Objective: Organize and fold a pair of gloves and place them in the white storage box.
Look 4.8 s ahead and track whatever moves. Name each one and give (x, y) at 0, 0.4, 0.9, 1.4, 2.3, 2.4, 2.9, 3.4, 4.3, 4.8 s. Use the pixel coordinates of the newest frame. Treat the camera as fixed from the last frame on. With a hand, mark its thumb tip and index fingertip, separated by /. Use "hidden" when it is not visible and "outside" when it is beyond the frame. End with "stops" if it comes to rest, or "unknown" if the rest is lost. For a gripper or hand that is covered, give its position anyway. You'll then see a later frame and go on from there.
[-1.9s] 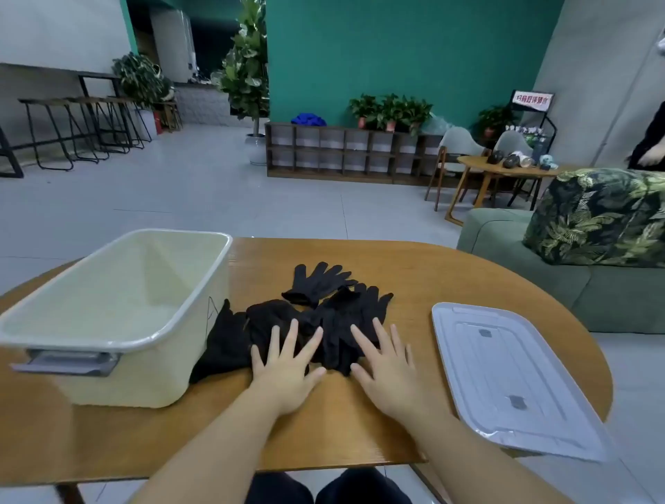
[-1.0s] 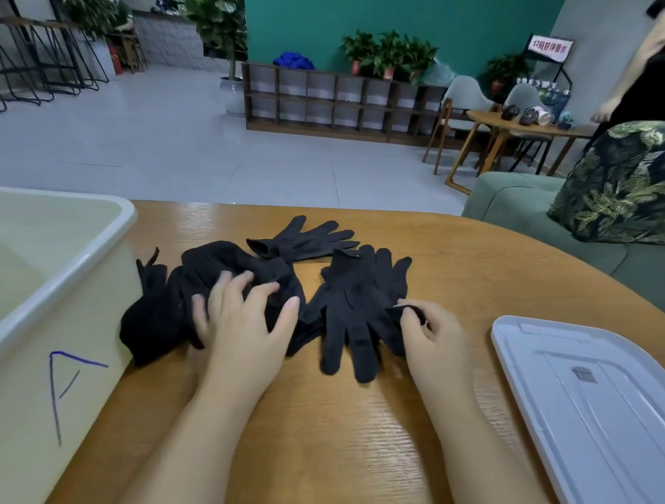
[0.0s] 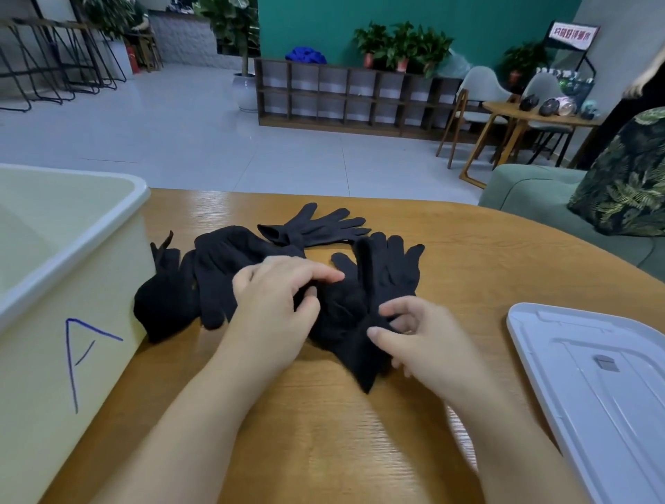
black knit glove: (345, 324) (360, 363) (367, 502) outside outside outside (368, 491) outside stops
black knit glove: (389, 270) (389, 270) (389, 270) (389, 270) (389, 270) (389, 270) (385, 274) (433, 252) (343, 413) (340, 430)
left hand: (314, 286)/(351, 273) (336, 305)/(324, 278) (359, 413)/(334, 354) (317, 408)/(319, 391) (304, 403)/(305, 364) (303, 398)/(302, 353) (383, 445)/(366, 360) (343, 385)/(354, 353) (320, 391)/(344, 352) (312, 401)/(307, 351)
right hand: (367, 325)/(373, 308) (396, 371)/(378, 373) (397, 430)/(394, 401) (356, 364)/(370, 382) (344, 360)/(362, 327) (356, 347)/(380, 301) (397, 306)/(397, 288) (481, 259)/(462, 249) (382, 493)/(360, 410) outside/(360, 426)

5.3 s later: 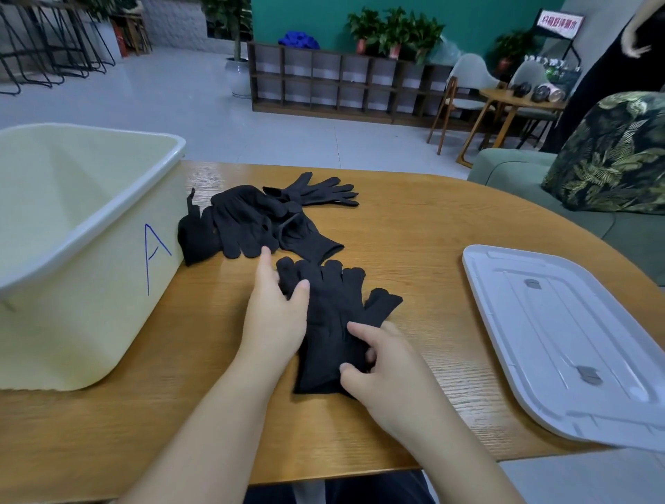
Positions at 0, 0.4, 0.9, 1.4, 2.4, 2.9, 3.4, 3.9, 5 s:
black knit glove: (322, 390) (322, 390) (335, 383) (324, 342) (324, 342) (341, 340) (348, 359) (345, 361) (318, 342)
black knit glove: (330, 322) (333, 325) (335, 325) (325, 327) (322, 328) (336, 316) (338, 324) (337, 329) (316, 318)
left hand: (305, 279)/(267, 240) (316, 310)/(294, 270) (315, 304)/(308, 289) (297, 272)/(293, 252) (282, 275)/(288, 263) (344, 335)/(356, 294) (348, 346)/(356, 299) (343, 343)/(360, 280) (316, 320)/(304, 317)
right hand: (340, 351)/(344, 301) (362, 318)/(363, 288) (356, 269)/(362, 256) (348, 270)/(368, 271) (330, 282)/(323, 268) (376, 303)/(367, 289) (352, 321)/(382, 276) (358, 336)/(359, 298) (337, 317)/(354, 329)

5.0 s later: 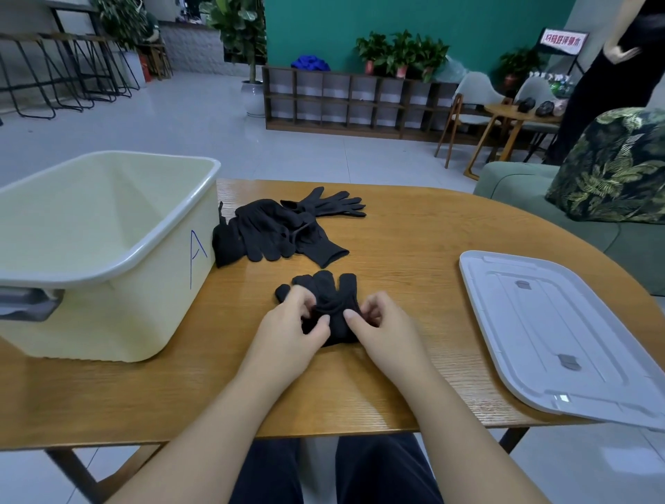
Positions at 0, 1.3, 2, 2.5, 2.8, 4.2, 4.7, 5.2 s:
black knit glove: (330, 317) (335, 314) (333, 300) (333, 291) (330, 298) (157, 163) (160, 214) (163, 252)
black knit glove: (328, 309) (335, 309) (333, 298) (333, 290) (330, 297) (159, 164) (162, 214) (164, 252)
left hand: (328, 312)/(318, 309) (331, 337)/(340, 308) (327, 309)/(312, 319) (315, 270)/(316, 260) (307, 282)/(300, 271) (129, 160)/(163, 163) unknown
right hand: (346, 309)/(360, 320) (346, 334)/(339, 313) (348, 306)/(346, 297) (350, 270)/(353, 272) (342, 286)/(360, 272) (169, 151)/(168, 144) unknown

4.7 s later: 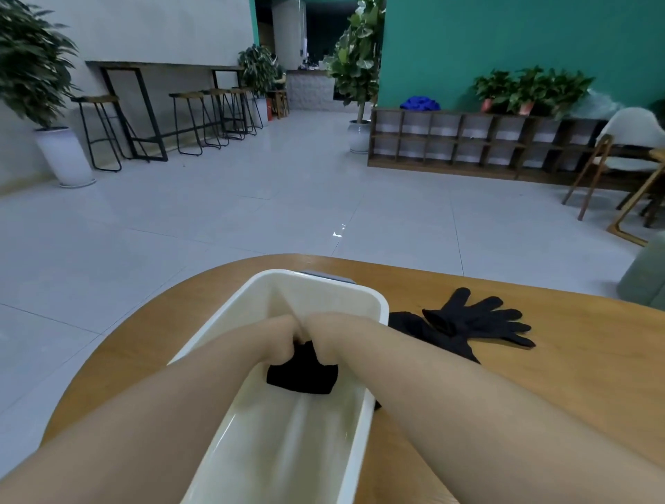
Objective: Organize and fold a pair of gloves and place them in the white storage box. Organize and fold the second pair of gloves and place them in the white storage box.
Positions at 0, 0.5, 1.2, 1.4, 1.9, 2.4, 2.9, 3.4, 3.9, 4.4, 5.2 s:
black knit glove: (319, 355) (306, 378) (307, 373) (307, 371) (307, 371) (307, 371) hidden hidden hidden hidden hidden
black knit glove: (319, 352) (306, 376) (307, 365) stops
black knit glove: (452, 345) (452, 345) (452, 345) (452, 345) (452, 345) (487, 383) (506, 428) (521, 432) stops
black knit glove: (478, 319) (478, 319) (478, 319) (478, 319) (478, 319) (478, 319) (478, 319) (478, 319) (482, 317) (509, 375) (506, 385)

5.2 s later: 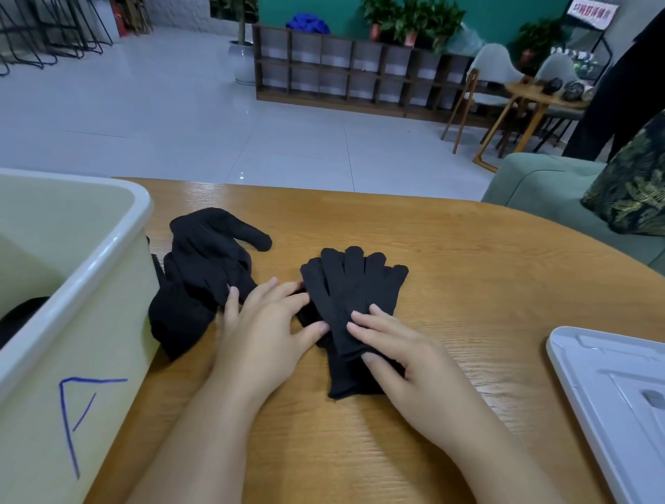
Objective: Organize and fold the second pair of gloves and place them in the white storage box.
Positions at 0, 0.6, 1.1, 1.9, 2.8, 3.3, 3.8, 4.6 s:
black knit glove: (351, 376) (351, 376) (342, 390) (346, 391) (356, 385) (359, 385) (358, 385) (364, 382)
black knit glove: (353, 296) (351, 308) (347, 316) (353, 321) (353, 317) (352, 315) (351, 317) (353, 324)
left hand: (327, 312)/(319, 280) (307, 289)/(300, 293) (288, 292)/(289, 309) (306, 292)/(296, 320) (326, 302)/(331, 280) (321, 298)/(331, 279) (320, 297)/(321, 277) (323, 296)/(333, 270)
right hand: (360, 351)/(336, 317) (363, 365)/(329, 345) (348, 371)/(369, 290) (343, 377)/(375, 341) (387, 279)/(399, 263) (381, 264)/(387, 248) (368, 262)/(373, 261) (332, 265)/(338, 261)

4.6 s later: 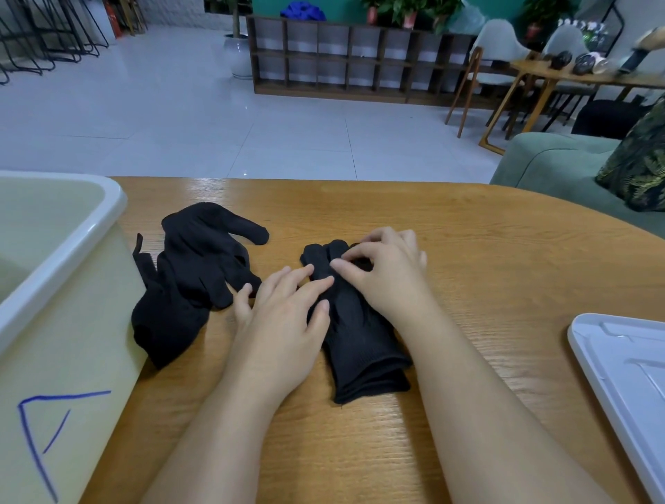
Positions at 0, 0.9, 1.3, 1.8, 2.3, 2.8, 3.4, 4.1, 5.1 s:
black knit glove: (370, 382) (363, 379) (355, 377) (339, 341) (349, 340) (358, 303) (361, 310) (351, 308) (354, 305)
black knit glove: (355, 320) (342, 321) (335, 310) (342, 301) (347, 310) (356, 291) (359, 302) (350, 300) (352, 300)
left hand: (324, 291)/(333, 263) (288, 288)/(274, 280) (285, 269)/(279, 261) (321, 299)/(300, 242) (305, 317)/(337, 285) (354, 317)/(358, 319) (347, 298)/(324, 290) (358, 348)/(353, 301) (342, 286)/(332, 265)
right hand: (332, 257)/(339, 253) (334, 273)/(299, 271) (341, 316)/(324, 282) (327, 341)/(328, 282) (357, 316)/(346, 276) (392, 322)/(349, 296) (373, 300)/(390, 301) (370, 313)/(356, 288) (368, 295)/(364, 298)

